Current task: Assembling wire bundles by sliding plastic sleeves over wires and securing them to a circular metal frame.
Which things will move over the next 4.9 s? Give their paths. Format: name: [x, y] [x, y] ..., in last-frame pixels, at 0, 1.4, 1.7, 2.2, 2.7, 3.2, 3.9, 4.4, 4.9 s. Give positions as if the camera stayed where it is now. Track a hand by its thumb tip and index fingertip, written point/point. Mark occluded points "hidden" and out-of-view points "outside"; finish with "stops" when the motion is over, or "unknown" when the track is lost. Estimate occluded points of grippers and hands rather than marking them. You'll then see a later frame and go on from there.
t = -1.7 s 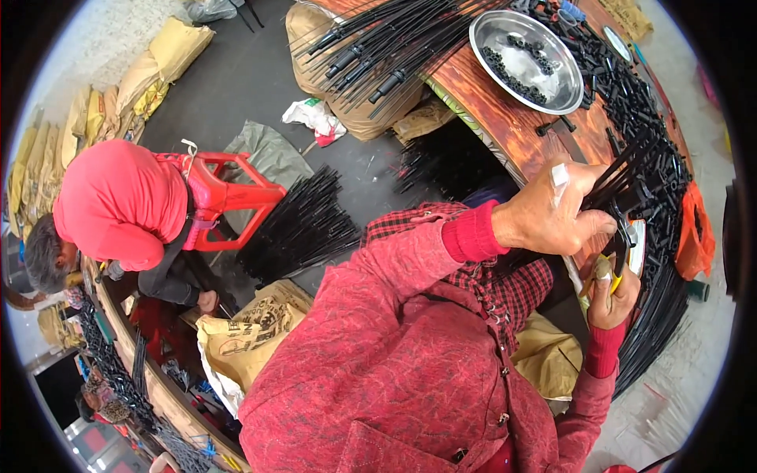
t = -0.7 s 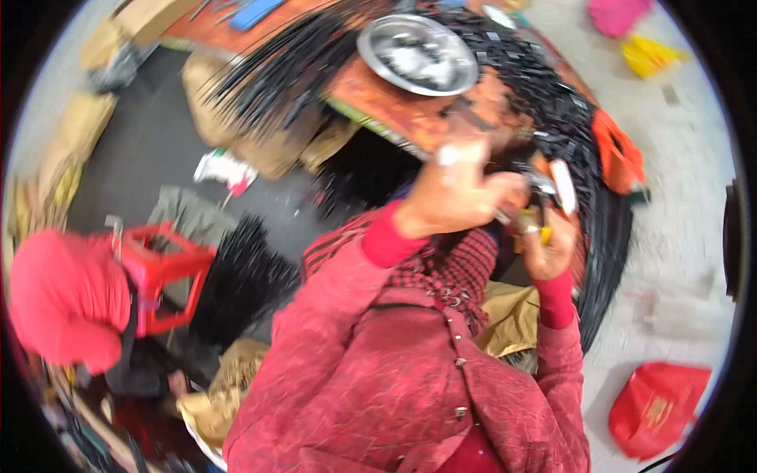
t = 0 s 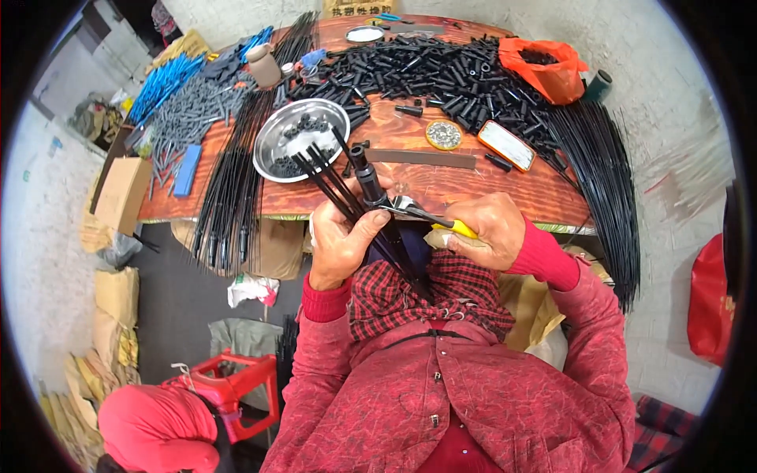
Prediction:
bundle of black rods with plastic sleeve: [369, 208] [421, 166] [406, 167] [394, 170] [369, 174] [377, 177] [387, 178] [392, 175] [396, 173]
yellow-handled pliers: [440, 221] [476, 190] [466, 183] [455, 183] [455, 177] [471, 184] [510, 169] stops
left hand: [390, 213]/[385, 182] [433, 175]/[424, 150] [419, 176]/[412, 147] [412, 176]/[402, 151] [387, 172]/[385, 154] [397, 178]/[387, 158] [404, 180]/[390, 156] [408, 178]/[397, 155] [411, 178]/[402, 152]
right hand: [446, 244]/[450, 230] [471, 212]/[478, 211] [455, 202]/[457, 200] [451, 201]/[452, 205] [463, 197]/[470, 193] [468, 198]/[482, 184] [423, 200]/[412, 172] [427, 202]/[416, 177] [441, 195]/[429, 175]

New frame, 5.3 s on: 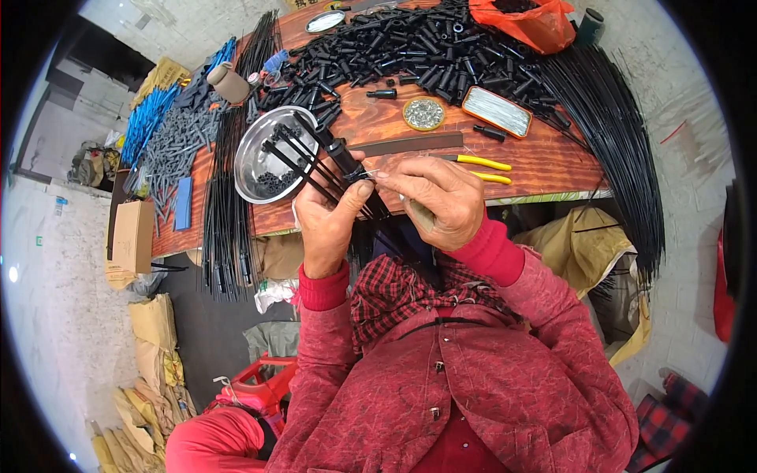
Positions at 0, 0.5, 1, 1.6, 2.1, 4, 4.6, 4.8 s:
bundle of black rods with plastic sleeve: [351, 184] [353, 182] [358, 182] [370, 180] [356, 172] [370, 186] [375, 206] [382, 198]
yellow-handled pliers: [475, 166] [475, 166] [475, 166] [475, 166] [458, 159] [450, 156] [466, 197] [469, 204]
left hand: [367, 182]/[355, 156] [371, 182]/[356, 155] [377, 181]/[366, 155] [389, 180]/[379, 169] [382, 174]/[375, 155] [397, 182]/[392, 160] [403, 210]/[401, 178] [416, 206]/[409, 170]
right hand: [405, 190]/[385, 175] [398, 185]/[397, 169] [407, 188]/[399, 190] [407, 164]/[400, 177] [476, 178]/[475, 155] [509, 169]/[474, 146] [491, 216]/[512, 221] [493, 206]/[530, 233]

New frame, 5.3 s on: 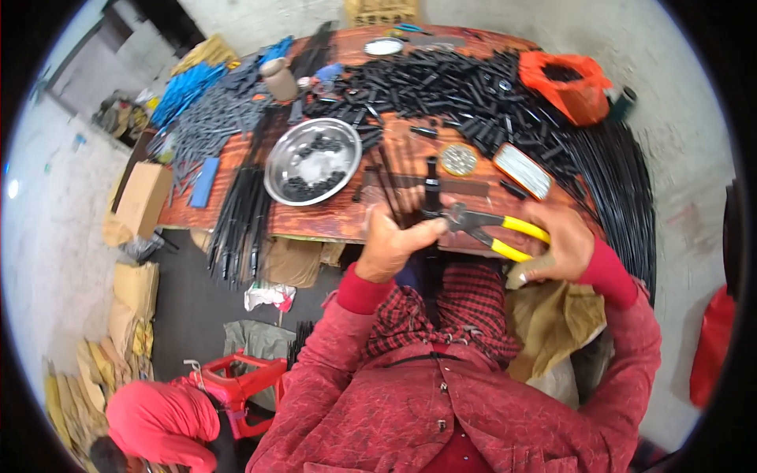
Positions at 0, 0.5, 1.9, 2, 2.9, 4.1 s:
bundle of black rods with plastic sleeve: [422, 216] [413, 203] [408, 218] [410, 220] [389, 217] [385, 210]
yellow-handled pliers: [494, 232] [487, 205] [485, 231] [485, 242] [484, 210] [474, 200]
left hand: [443, 223]/[445, 199] [432, 209]/[434, 184] [431, 225]/[431, 194] [432, 227]/[431, 196] [412, 230]/[404, 182] [410, 218]/[403, 183]
right hand: [512, 273]/[524, 225] [520, 223]/[505, 169] [508, 266]/[508, 219] [521, 239]/[496, 280] [481, 256]/[463, 242] [473, 222]/[455, 212]

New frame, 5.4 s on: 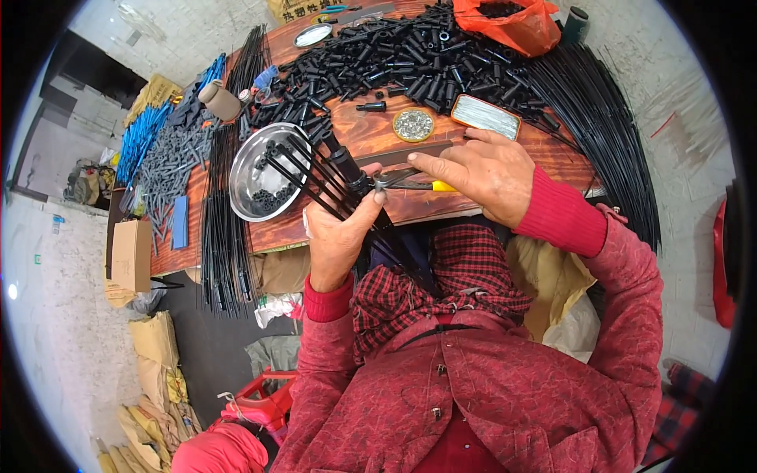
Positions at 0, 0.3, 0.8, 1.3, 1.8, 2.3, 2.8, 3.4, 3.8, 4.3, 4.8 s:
bundle of black rods with plastic sleeve: [356, 196] [355, 198] [350, 202] [349, 200] [353, 200] [351, 202] [365, 207] [359, 206] [361, 204] [364, 210] [350, 202]
yellow-handled pliers: [428, 182] [424, 180] [428, 189] [423, 184] [429, 187] [427, 197] [442, 209] [444, 201] [446, 210] [453, 209] [437, 193]
left hand: [381, 192]/[373, 170] [380, 195]/[371, 172] [376, 204]/[370, 179] [378, 200]/[371, 177] [381, 201]/[374, 176] [375, 202]/[371, 176] [386, 213]/[383, 186] [383, 208]/[384, 182] [388, 210]/[387, 186] [390, 218]/[392, 186] [379, 207]/[383, 176]
right hand: [461, 183]/[417, 156] [456, 175]/[417, 154] [459, 202]/[439, 185] [463, 186]/[431, 166] [461, 193]/[429, 175] [440, 212]/[437, 207] [464, 245]/[450, 211] [471, 227]/[454, 179] [463, 206]/[465, 241] [492, 263]/[477, 217] [487, 221]/[461, 166]

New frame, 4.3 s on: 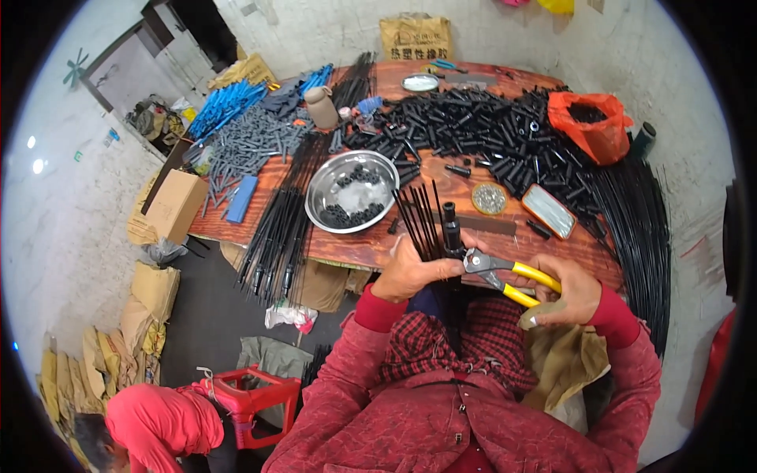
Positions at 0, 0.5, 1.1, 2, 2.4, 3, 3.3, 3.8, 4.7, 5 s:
bundle of black rods with plastic sleeve: [444, 255] [433, 245] [418, 252] [421, 258] [413, 256] [430, 246] [422, 243] [426, 244] [436, 246] [435, 244]
yellow-handled pliers: [510, 278] [503, 261] [489, 266] [490, 281] [482, 282] [493, 269] [481, 274] [486, 268] [502, 261] [504, 262]
left hand: [463, 269]/[472, 243] [457, 257]/[466, 233] [440, 265]/[445, 238] [441, 272]/[449, 244] [434, 274]/[440, 243] [451, 258]/[448, 231] [440, 253]/[439, 230] [446, 253]/[447, 228] [456, 257]/[459, 228] [456, 256]/[461, 231]
right hand: [528, 328]/[525, 290] [532, 294]/[529, 245] [513, 299]/[511, 252] [517, 273]/[499, 297] [515, 264]/[495, 316] [516, 305]/[525, 255] [501, 308]/[512, 262] [500, 296]/[506, 257] [515, 277]/[522, 252] [516, 280]/[522, 254]

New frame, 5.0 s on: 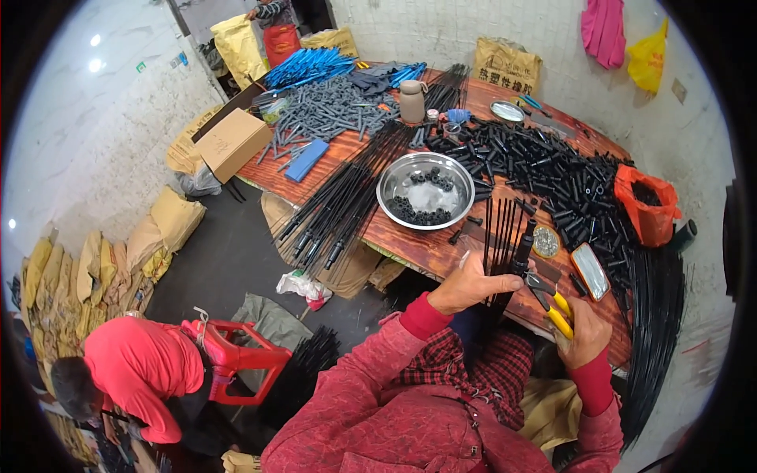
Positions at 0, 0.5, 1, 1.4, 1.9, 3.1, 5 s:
bundle of black rods with plastic sleeve: [506, 267] [507, 269] [508, 273] [517, 275] [511, 278] [500, 271] [518, 280]
yellow-handled pliers: [552, 304] [555, 303] [556, 308] [560, 310] [553, 311] [542, 315] [560, 321]
left hand: [522, 284]/[531, 264] [522, 286]/[530, 263] [524, 288]/[533, 265] [531, 290]/[540, 268] [525, 293]/[531, 272] [513, 289]/[520, 274] [532, 299]/[538, 280]
right hand: [556, 323]/[570, 302] [560, 326]/[572, 302] [560, 327]/[573, 304] [561, 328]/[577, 306] [560, 334]/[574, 310] [548, 348]/[549, 315] [566, 339]/[558, 331]

